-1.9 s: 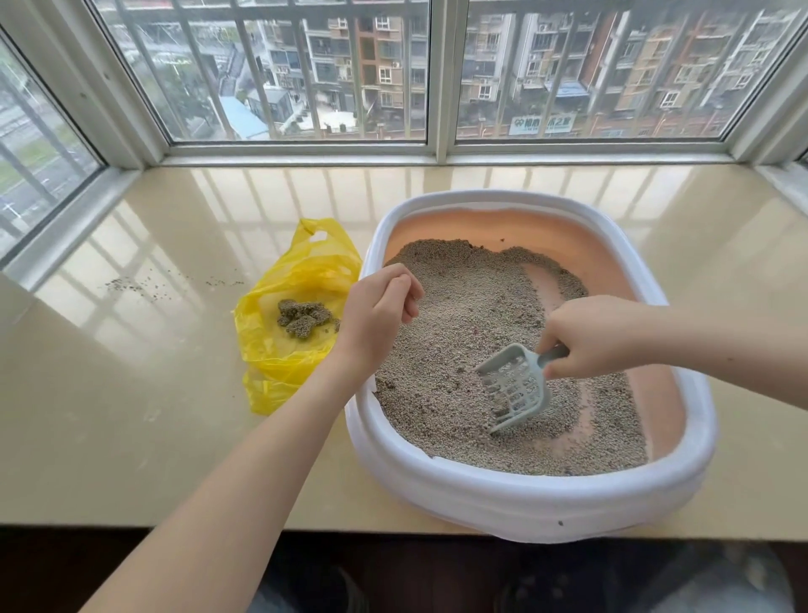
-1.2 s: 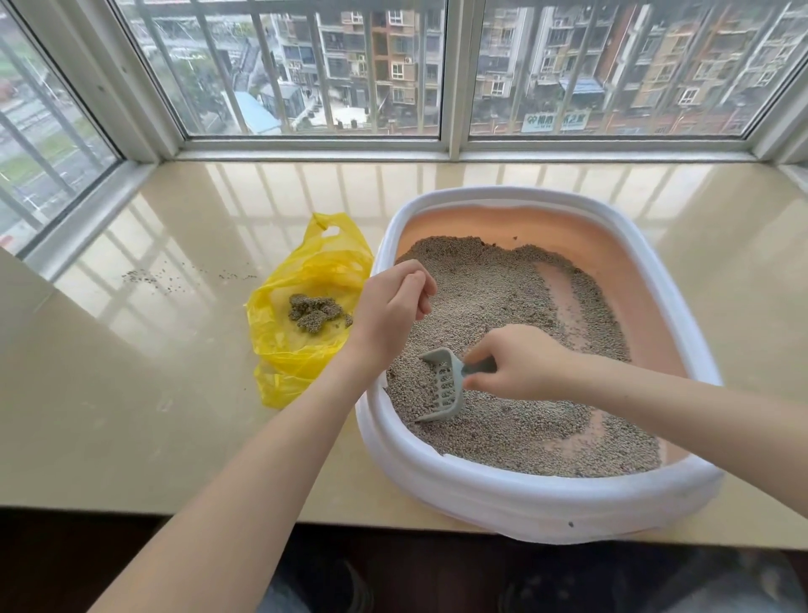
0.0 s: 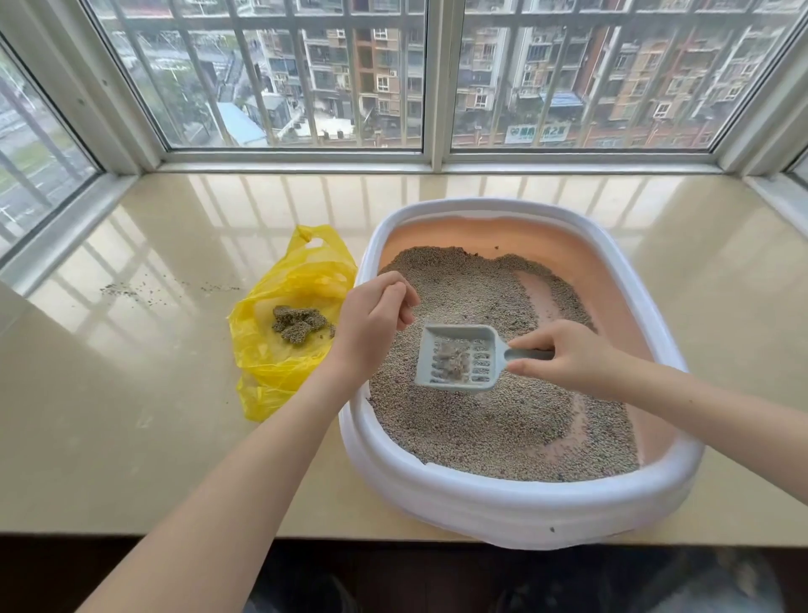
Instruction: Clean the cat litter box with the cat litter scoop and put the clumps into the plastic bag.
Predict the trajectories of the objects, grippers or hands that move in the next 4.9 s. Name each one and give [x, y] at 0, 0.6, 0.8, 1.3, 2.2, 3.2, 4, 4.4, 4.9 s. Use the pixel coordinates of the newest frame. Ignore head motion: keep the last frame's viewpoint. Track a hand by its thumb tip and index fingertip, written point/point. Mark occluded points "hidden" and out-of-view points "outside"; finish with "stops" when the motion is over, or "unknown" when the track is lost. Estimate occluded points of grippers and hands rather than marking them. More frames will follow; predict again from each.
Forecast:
gray-blue slotted litter scoop: [467, 356] [470, 371] [471, 371] [468, 272] [299, 292] [296, 265] [586, 336] [569, 346] [517, 304]
left hand: [397, 289]/[415, 309] [397, 289]/[416, 308] [397, 289]/[416, 309] [405, 301]/[417, 325] [410, 307]/[414, 331] [410, 302]/[421, 323] stops
right hand: [505, 365]/[499, 367] [509, 374]/[506, 382] [512, 374]/[520, 386] [505, 284]/[497, 279] [323, 262]/[328, 269] [324, 252]/[338, 257] [606, 321]/[632, 316] [583, 340]/[615, 332] [533, 305]/[547, 312]

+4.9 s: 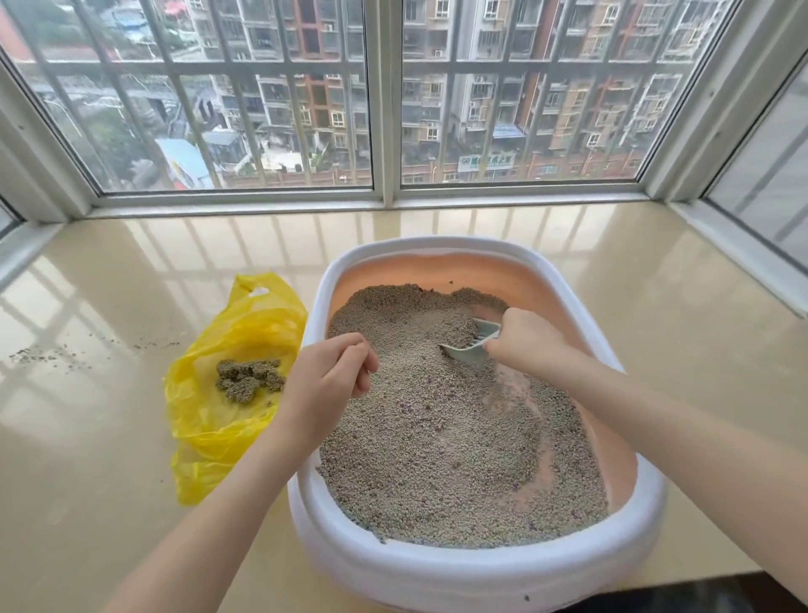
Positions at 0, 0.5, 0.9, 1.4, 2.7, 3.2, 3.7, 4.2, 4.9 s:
gray-blue slotted litter scoop: [473, 343] [436, 317] [440, 335] [463, 357] [454, 405] [459, 406] [530, 441] [545, 472] [407, 492]
right hand: [490, 343]/[503, 350] [449, 329]/[451, 355] [468, 346]/[464, 359] [492, 365]/[500, 386] [472, 399]/[477, 414] [495, 411]/[485, 410] [562, 424]/[577, 414] [569, 443]/[582, 408] [436, 488]/[463, 498]

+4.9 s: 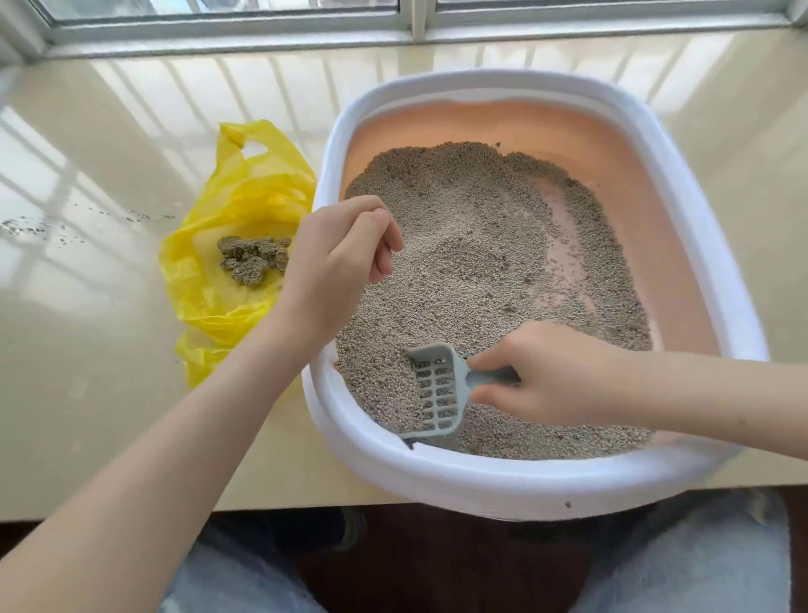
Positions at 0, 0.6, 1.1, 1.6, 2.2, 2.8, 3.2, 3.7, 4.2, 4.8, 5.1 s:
gray-blue slotted litter scoop: [437, 389] [401, 358] [483, 297] [516, 303] [616, 300] [487, 311] [503, 299] [502, 282] [496, 279] [489, 233] [424, 146]
left hand: [378, 216]/[396, 251] [378, 222]/[396, 258] [377, 222]/[395, 256] [374, 220]/[393, 253] [375, 218]/[395, 252] [375, 220]/[395, 251] [377, 219]/[396, 253] [377, 217]/[396, 252] [375, 220]/[395, 252] [376, 223]/[394, 258] [382, 245]/[392, 281]
right hand: [471, 388]/[500, 399] [443, 362]/[428, 352] [534, 308]/[529, 316] [561, 308]/[565, 318] [661, 282]/[720, 264] [511, 317]/[505, 322] [548, 303]/[547, 319] [553, 285]/[544, 296] [549, 280]/[541, 292] [544, 240]/[530, 244] [483, 149]/[475, 158]

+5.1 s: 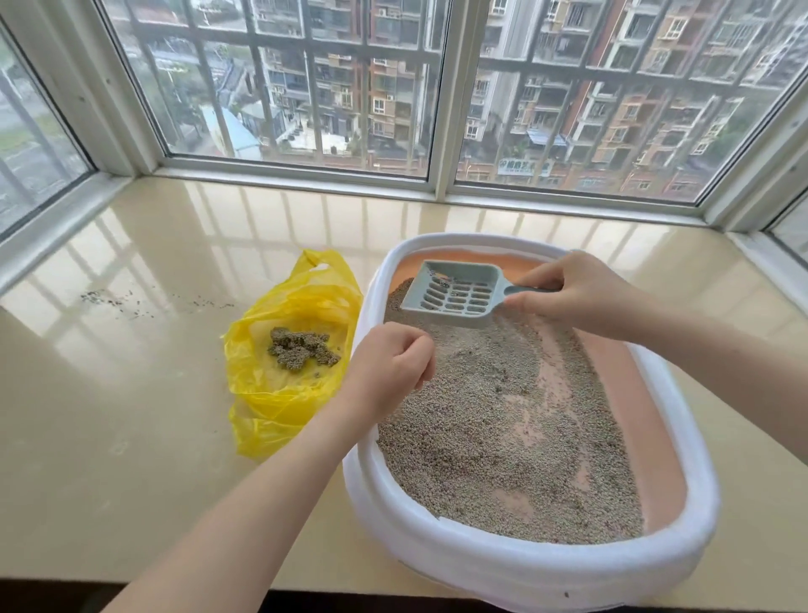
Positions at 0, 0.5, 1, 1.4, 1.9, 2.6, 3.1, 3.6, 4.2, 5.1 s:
gray-blue slotted litter scoop: [462, 289] [319, 304] [296, 328] [282, 308] [322, 268] [432, 327] [508, 358] [406, 399] [475, 365] [423, 355]
left hand: [424, 350]/[428, 378] [424, 347]/[422, 371] [420, 343]/[417, 366] [422, 340]/[423, 365] [423, 341]/[425, 369] [422, 344]/[430, 369] [420, 341]/[428, 369] [419, 327]/[429, 354] [404, 315]/[423, 339] [402, 315]/[418, 337]
right hand: [502, 297]/[496, 302] [350, 296]/[372, 300] [329, 292]/[329, 305] [338, 280]/[335, 298] [357, 271]/[355, 277] [462, 321]/[442, 328] [556, 336]/[520, 344] [472, 391]/[442, 389] [557, 348]/[511, 349] [461, 334]/[439, 338]

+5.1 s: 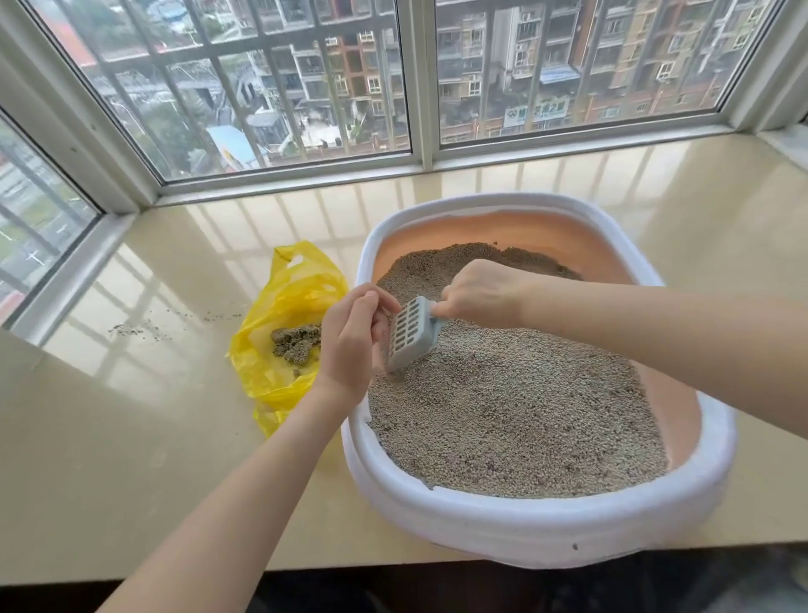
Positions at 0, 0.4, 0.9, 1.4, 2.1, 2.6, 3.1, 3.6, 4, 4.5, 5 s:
gray-blue slotted litter scoop: [414, 331] [438, 278] [440, 349] [429, 346] [466, 343] [395, 239] [295, 299] [280, 298] [267, 296] [402, 214] [484, 254]
left hand: [372, 296]/[396, 314] [373, 295]/[398, 313] [374, 294]/[398, 313] [374, 294]/[398, 313] [375, 294]/[398, 314] [392, 315]/[410, 336] [388, 313]/[405, 333] [385, 312]/[407, 330] [381, 310]/[404, 329] [388, 310]/[406, 329] [390, 311]/[411, 327]
right hand: [448, 303]/[428, 311] [478, 266]/[490, 278] [464, 337]/[475, 348] [465, 340]/[484, 365] [505, 341]/[527, 366] [436, 232]/[460, 254] [320, 272]/[341, 278] [292, 255]/[292, 272] [308, 256]/[307, 283] [454, 245]/[442, 249] [537, 263]/[521, 261]

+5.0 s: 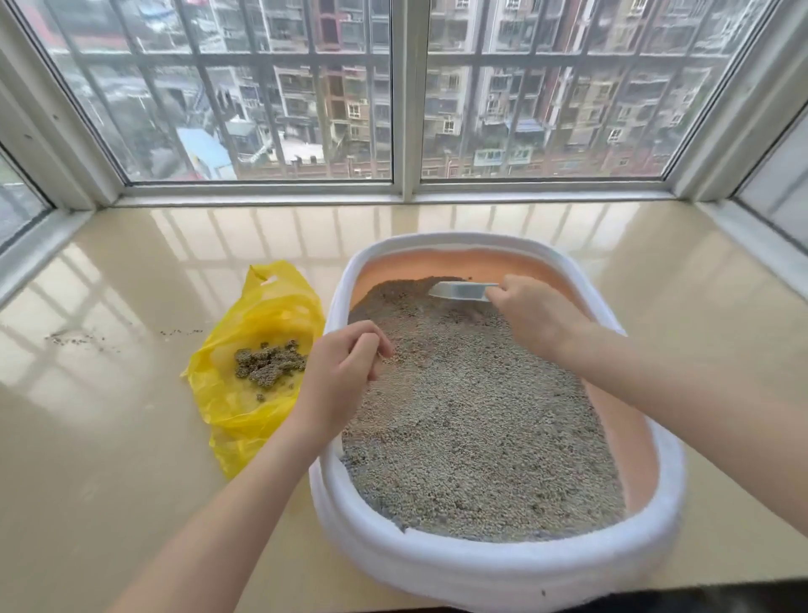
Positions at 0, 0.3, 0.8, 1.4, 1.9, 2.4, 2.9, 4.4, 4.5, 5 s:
gray-blue slotted litter scoop: [463, 291] [454, 314] [465, 341] [400, 294] [512, 286] [429, 275] [445, 287] [416, 307] [416, 304] [429, 329]
right hand: [512, 304]/[498, 301] [494, 332]/[469, 315] [537, 351]/[497, 339] [424, 290]/[419, 287] [534, 273]/[533, 271] [453, 278]/[448, 277] [475, 282]/[474, 296] [429, 327]/[424, 351] [434, 329]/[429, 353] [464, 353]/[458, 377]

